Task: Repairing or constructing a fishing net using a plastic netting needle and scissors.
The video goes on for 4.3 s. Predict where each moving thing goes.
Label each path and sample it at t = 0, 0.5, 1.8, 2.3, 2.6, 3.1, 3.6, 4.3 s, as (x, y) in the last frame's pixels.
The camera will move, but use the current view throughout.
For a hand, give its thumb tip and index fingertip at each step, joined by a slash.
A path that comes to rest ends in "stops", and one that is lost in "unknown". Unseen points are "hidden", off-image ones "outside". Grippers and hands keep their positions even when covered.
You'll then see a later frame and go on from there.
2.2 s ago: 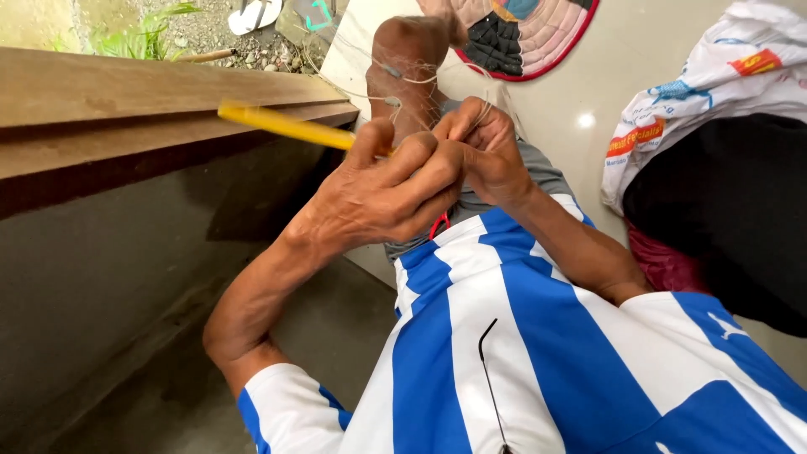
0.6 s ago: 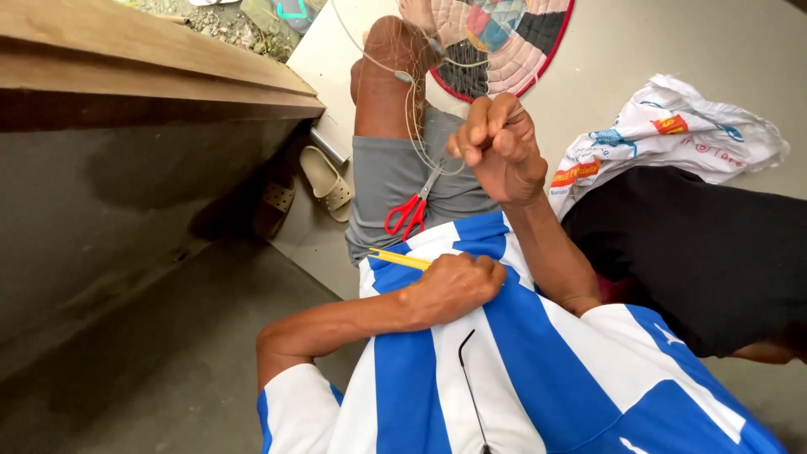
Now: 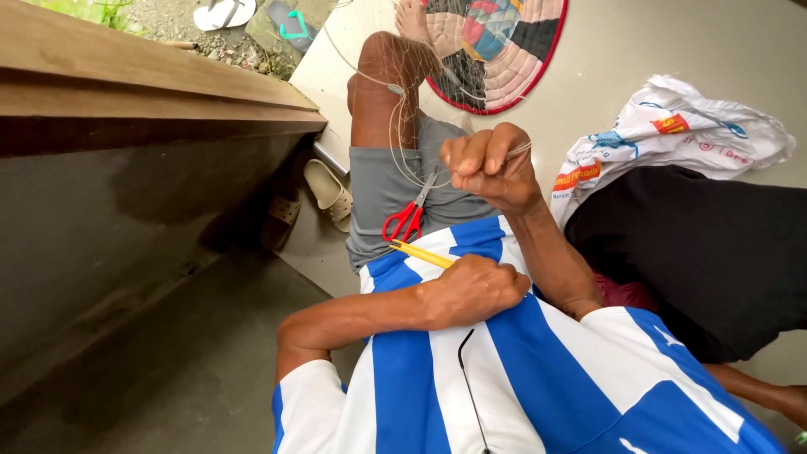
yellow plastic netting needle: (444, 262) (482, 256) (167, 262) (415, 233) (423, 222) (337, 171) (341, 118) (369, 111)
clear fishing net with cord and sinkers: (429, 98) (413, 93) (446, 99) (444, 99) (442, 98) (427, 101) (432, 102) (430, 107)
left hand: (503, 280)/(506, 288) (554, 294)/(566, 292) (293, 308)/(303, 252) (444, 236)/(475, 205) (451, 201)/(466, 174) (425, 139)/(442, 141) (443, 133)/(444, 141) (434, 169)/(436, 165)
right hand: (466, 185)/(498, 170) (450, 182)/(475, 171) (474, 160)/(495, 148) (478, 153)/(507, 151) (474, 149)/(506, 159) (478, 175)/(505, 166) (480, 191)/(498, 179) (484, 193)/(493, 182)

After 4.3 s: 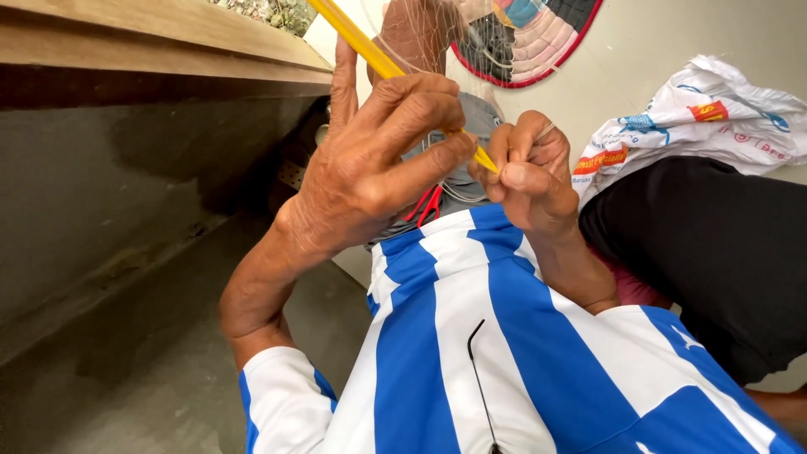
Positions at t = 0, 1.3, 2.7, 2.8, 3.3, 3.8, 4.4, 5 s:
yellow plastic netting needle: (393, 73) (505, 181) (465, 232) (468, 231) (478, 228) (485, 229) (506, 235) (509, 250)
clear fishing net with cord and sinkers: (460, 73) (471, 61) (468, 56) (469, 52) (461, 63) (469, 46) (460, 54) (460, 58)
left hand: (460, 144)/(463, 140) (508, 243)/(528, 251) (509, 254)/(508, 255) (512, 254)/(509, 255) (509, 255)/(510, 255) (517, 260)/(519, 262) (536, 265)/(536, 267) (541, 286)/(537, 287)
right hand: (511, 174)/(521, 162) (531, 117)/(544, 119) (556, 87)/(563, 83) (554, 87)/(561, 80) (523, 118)/(553, 99) (515, 102)/(545, 87) (509, 102)/(546, 100) (530, 116)/(554, 98)

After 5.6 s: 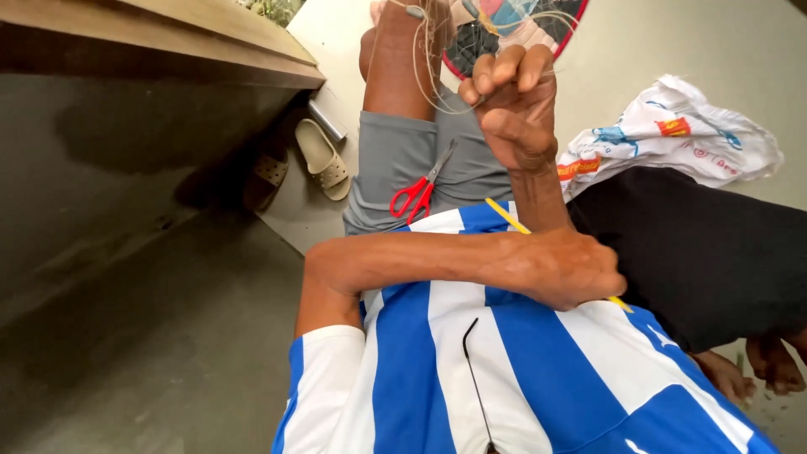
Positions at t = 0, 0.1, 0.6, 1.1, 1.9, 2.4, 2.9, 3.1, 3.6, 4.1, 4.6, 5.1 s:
yellow plastic netting needle: (555, 252) (573, 258) (432, 73) (390, 113) (372, 117) (407, 106) (466, 116) (524, 152) (427, 200) (269, 121) (354, 310) (251, 197)
clear fishing net with cord and sinkers: (454, 44) (456, 44) (486, 15) (470, 54) (477, 65) (492, 65) (486, 68) (487, 65) (477, 69) (482, 71) (484, 64) (473, 65)
left hand: (581, 294)/(591, 293) (606, 293)/(621, 295) (596, 82)/(582, 21) (494, 120)/(478, 121) (470, 121)/(466, 138) (486, 119)/(482, 128) (540, 149)/(534, 149) (547, 178)/(570, 190) (404, 238)/(383, 239) (284, 114)/(259, 84) (423, 358)/(425, 359) (248, 166)/(215, 119)
right hand: (488, 126)/(529, 87) (500, 128)/(532, 86) (549, 125)/(546, 100) (539, 128)/(538, 121) (518, 129)/(524, 129) (510, 137)/(512, 137) (498, 143)/(502, 144) (495, 137)/(507, 136) (496, 143)/(519, 130) (539, 132)/(535, 125) (514, 132)/(546, 110) (510, 129)/(543, 108)

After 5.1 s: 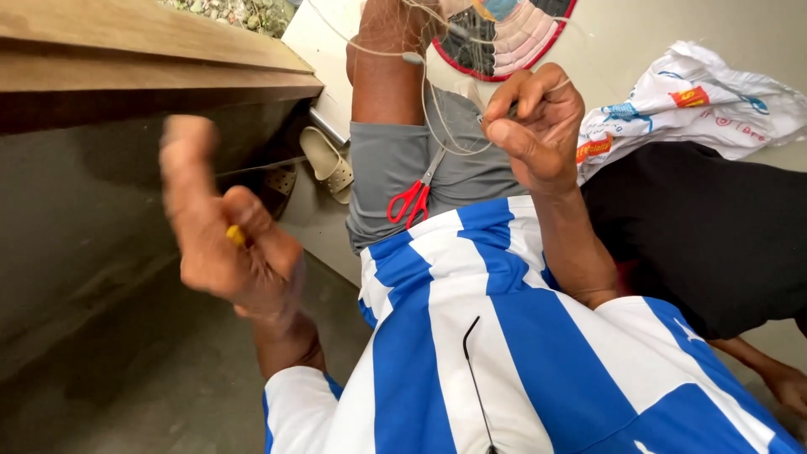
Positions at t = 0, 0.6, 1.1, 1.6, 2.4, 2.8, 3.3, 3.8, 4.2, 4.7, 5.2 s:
yellow plastic netting needle: (237, 235) (463, 271) (526, 286) (506, 295) (257, 228) (394, 207) (530, 257) (474, 172) (462, 165) (463, 167) (465, 186)
clear fishing net with cord and sinkers: (454, 73) (446, 72) (429, 77) (448, 73) (462, 54) (469, 66) (455, 85) (432, 94) (427, 96) (438, 98) (442, 93)
left hand: (234, 202)/(190, 166) (509, 290)/(509, 280) (572, 304)/(586, 298) (544, 308)/(563, 301) (280, 201)/(281, 167) (397, 212)/(386, 150) (520, 257)/(533, 239) (469, 194)/(472, 173) (463, 183)/(458, 171) (465, 180)/(453, 167) (471, 179)/(458, 188)
right hand: (499, 135)/(531, 111) (499, 107)/(517, 92) (467, 142)/(487, 111) (474, 109)/(484, 106) (584, 59)/(563, 59) (576, 94)/(558, 79) (504, 141)/(518, 115) (528, 123)/(506, 107) (530, 133)/(506, 123) (517, 136)/(500, 132) (487, 148)/(512, 137)

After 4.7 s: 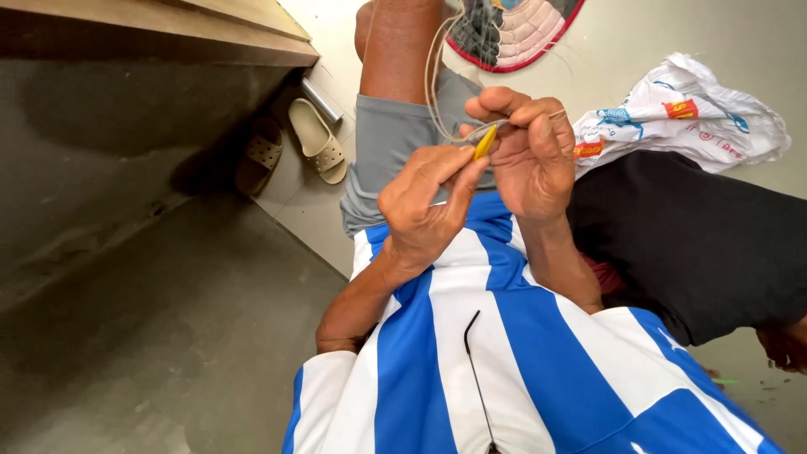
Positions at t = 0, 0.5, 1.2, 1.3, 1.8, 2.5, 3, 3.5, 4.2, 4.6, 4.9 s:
yellow plastic netting needle: (482, 149) (484, 169) (486, 166) (486, 164) (482, 158) (468, 147) (465, 149) (466, 144) (248, 171) (368, 224) (103, 183)
clear fishing net with cord and sinkers: (460, 73) (463, 70) (459, 71) (461, 71) (448, 66) (442, 66) (448, 66) (455, 70) (449, 73) (442, 65) (436, 65)
left hand: (481, 164)/(472, 148) (490, 163)/(476, 170) (491, 162)/(474, 166) (489, 160)/(472, 166) (485, 157)/(461, 158) (465, 148)/(441, 150) (440, 126)/(423, 108) (427, 111)/(434, 92) (218, 213)/(205, 175) (367, 248)/(378, 228) (222, 251)/(208, 224)
right hand: (538, 123)/(520, 117) (503, 134)/(528, 125) (505, 132)/(526, 124) (505, 131)/(525, 124) (503, 131)/(525, 132) (476, 153)/(513, 140) (474, 155)/(508, 144) (481, 157)/(513, 141) (531, 127)/(526, 128) (528, 118)/(506, 116) (527, 109)/(504, 107)

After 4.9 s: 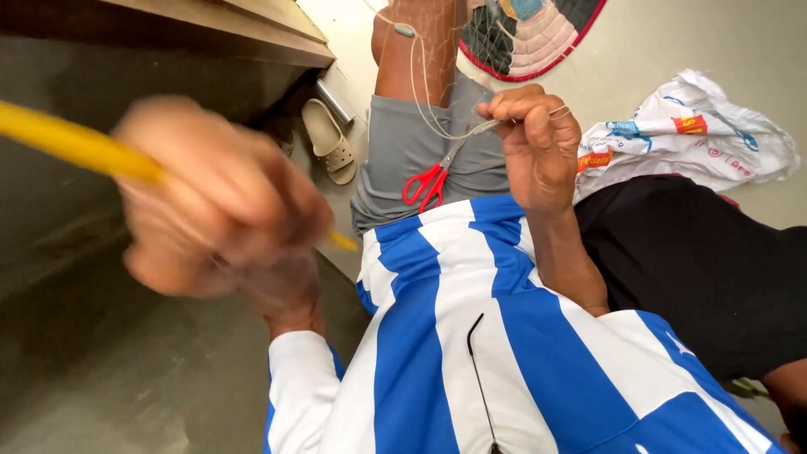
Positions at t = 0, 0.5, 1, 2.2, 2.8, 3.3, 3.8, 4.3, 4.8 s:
yellow plastic netting needle: (139, 166) (776, 184) (456, 256) (369, 205) (457, 244) (429, 215) (390, 188) (398, 180) (434, 177)
clear fishing net with cord and sinkers: (448, 73) (439, 65) (431, 91) (431, 96) (431, 91) (424, 99) (427, 99) (426, 101) (451, 83)
left hand: (240, 237)/(231, 209) (658, 278)/(683, 273) (481, 268)/(500, 264) (420, 191)/(428, 187) (481, 222)/(489, 213) (464, 219)/(458, 179) (428, 170)/(415, 168) (435, 170)/(424, 168) (478, 173)/(481, 156)
right hand: (534, 117)/(512, 115) (462, 138)/(486, 113) (506, 138)/(486, 141) (488, 147)/(502, 130) (466, 197)/(492, 145) (497, 147)/(491, 140) (499, 142)/(488, 142) (499, 142)/(489, 146) (498, 149)/(489, 151)

